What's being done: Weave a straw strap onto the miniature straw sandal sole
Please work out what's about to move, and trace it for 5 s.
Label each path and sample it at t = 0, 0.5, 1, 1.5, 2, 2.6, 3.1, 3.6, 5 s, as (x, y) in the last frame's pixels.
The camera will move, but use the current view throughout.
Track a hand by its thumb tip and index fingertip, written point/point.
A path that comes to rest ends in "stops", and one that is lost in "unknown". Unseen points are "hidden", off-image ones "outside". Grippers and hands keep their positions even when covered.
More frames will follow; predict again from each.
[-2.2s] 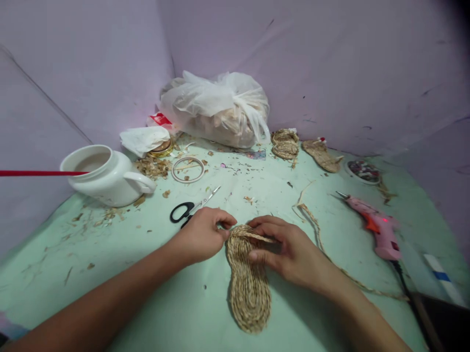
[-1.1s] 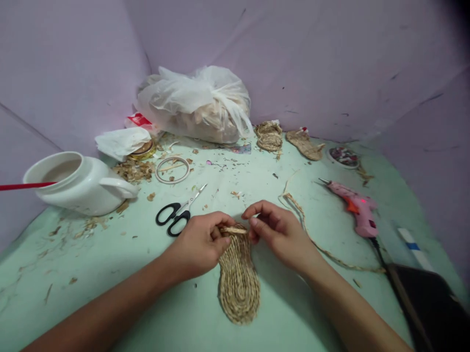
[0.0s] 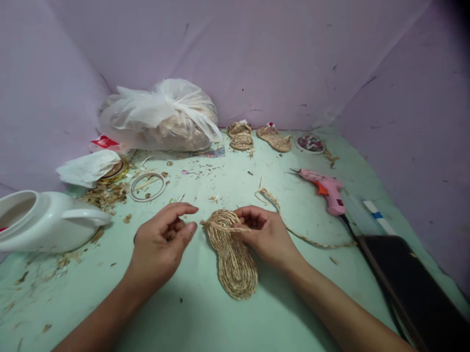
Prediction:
woven straw sandal sole: (232, 254) (231, 248) (229, 242) (220, 251) (223, 266) (234, 276) (230, 272) (232, 280) (237, 272)
short braided straw strap: (230, 229) (231, 221) (232, 217) (230, 227) (241, 222) (250, 233) (249, 232) (243, 238) (234, 241)
left hand: (192, 223)/(192, 215) (147, 235)/(153, 230) (156, 233)/(162, 227) (178, 222)/(188, 214) (206, 236)/(213, 227) (213, 239)/(223, 237) (211, 233)/(216, 233) (204, 241)/(212, 243) (217, 243)/(220, 244)
right hand: (232, 230)/(233, 222) (236, 227)/(236, 215) (238, 224)/(238, 212) (230, 233)/(235, 220) (223, 242)/(223, 214) (221, 240)/(226, 225) (227, 230)/(222, 226) (222, 236)/(216, 237) (243, 245)/(242, 235)

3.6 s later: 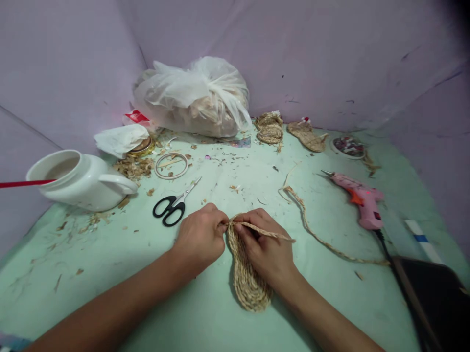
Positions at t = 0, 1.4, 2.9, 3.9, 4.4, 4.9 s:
woven straw sandal sole: (247, 268) (253, 262) stops
short braided straw strap: (261, 231) (252, 231) (253, 230) (251, 226) (250, 227) (255, 224)
left hand: (221, 226)/(228, 229) (235, 230)/(238, 231) (254, 210)/(245, 220) (241, 230)/(240, 232) (235, 218)/(237, 220) (242, 226)/(246, 233)
right hand: (241, 225)/(235, 224) (262, 237)/(261, 227) (267, 220)/(264, 230) (266, 221)/(269, 231) (265, 221)/(269, 231) (262, 227)/(264, 229)

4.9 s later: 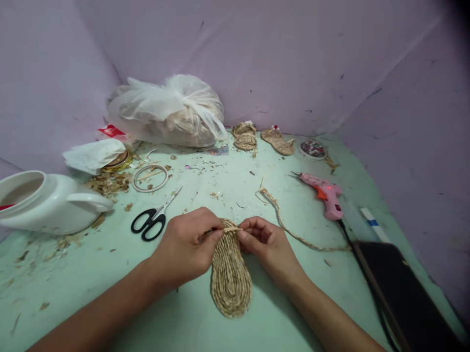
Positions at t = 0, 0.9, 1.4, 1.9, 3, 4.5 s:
woven straw sandal sole: (230, 268) (231, 267) (239, 254) (237, 254) (238, 257) (234, 278)
short braided straw strap: (231, 229) (226, 223) (229, 220) (228, 224) (226, 230) (228, 242)
black-handled scissors: (158, 213) (158, 213) (165, 207) (161, 207) (215, 251) (230, 261)
left hand: (218, 232)/(223, 238) (209, 226)/(214, 231) (162, 219)/(166, 214) (145, 228)/(153, 220) (203, 268)/(214, 272) (210, 289)/(206, 297)
right hand: (238, 230)/(241, 233) (237, 234)/(237, 230) (247, 224)/(246, 221) (242, 234)/(245, 221) (243, 236)/(244, 222) (239, 245)/(226, 237)

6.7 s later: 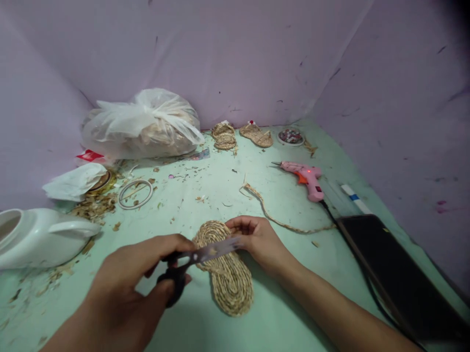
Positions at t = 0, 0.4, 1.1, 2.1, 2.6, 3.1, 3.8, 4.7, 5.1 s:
woven straw sandal sole: (226, 269) (229, 271) (226, 267) (235, 260) (235, 256) (235, 259) (236, 263) (234, 259) (240, 265)
short braided straw strap: hidden hidden (211, 259) (221, 262) (220, 249) (222, 248) (221, 247) (226, 249) (240, 232)
black-handled scissors: (192, 258) (216, 234) (189, 247) (189, 248) (189, 249) (195, 261) (202, 252) (182, 253) (232, 229)
left hand: (175, 268)/(187, 248) (205, 250)/(217, 233) (177, 256)/(196, 238) unknown
right hand: (229, 242)/(227, 230) (227, 244)/(225, 233) (223, 234)/(224, 233) (230, 230)/(222, 229) (232, 231)/(223, 227) (233, 233)/(226, 227) (234, 235)/(226, 229) (231, 234)/(228, 227) (229, 236)/(225, 227)

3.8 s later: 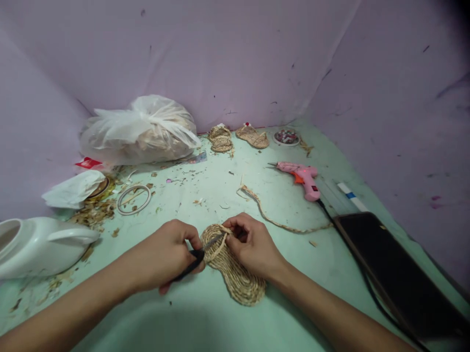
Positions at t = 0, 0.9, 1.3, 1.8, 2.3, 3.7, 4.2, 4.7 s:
short braided straw strap: (219, 249) (224, 251) (237, 234) (227, 254) (222, 260) (216, 261) (217, 262) (215, 258)
black-handled scissors: (199, 255) (180, 257) (229, 231) (190, 254) (194, 264) (186, 262) (188, 262) (188, 266)
left hand: (196, 264)/(202, 266) (168, 268)/(180, 252) (215, 250)/(224, 231) (184, 271)/(189, 251) (170, 279)/(195, 266) (167, 277)/(187, 258) (161, 276)/(190, 258) (178, 286)/(192, 286)

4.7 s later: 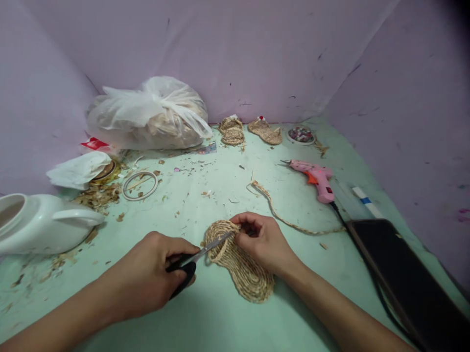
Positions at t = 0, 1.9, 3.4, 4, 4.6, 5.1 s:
short braided straw strap: (222, 251) (221, 245) (221, 237) (229, 224) stops
black-handled scissors: (195, 257) hidden (161, 247) (156, 220) stops
right hand: (237, 237)/(229, 227) (234, 232)/(232, 223) (237, 232)/(235, 224) (235, 229)/(234, 215) (235, 233)/(226, 225) (235, 231)/(231, 222)

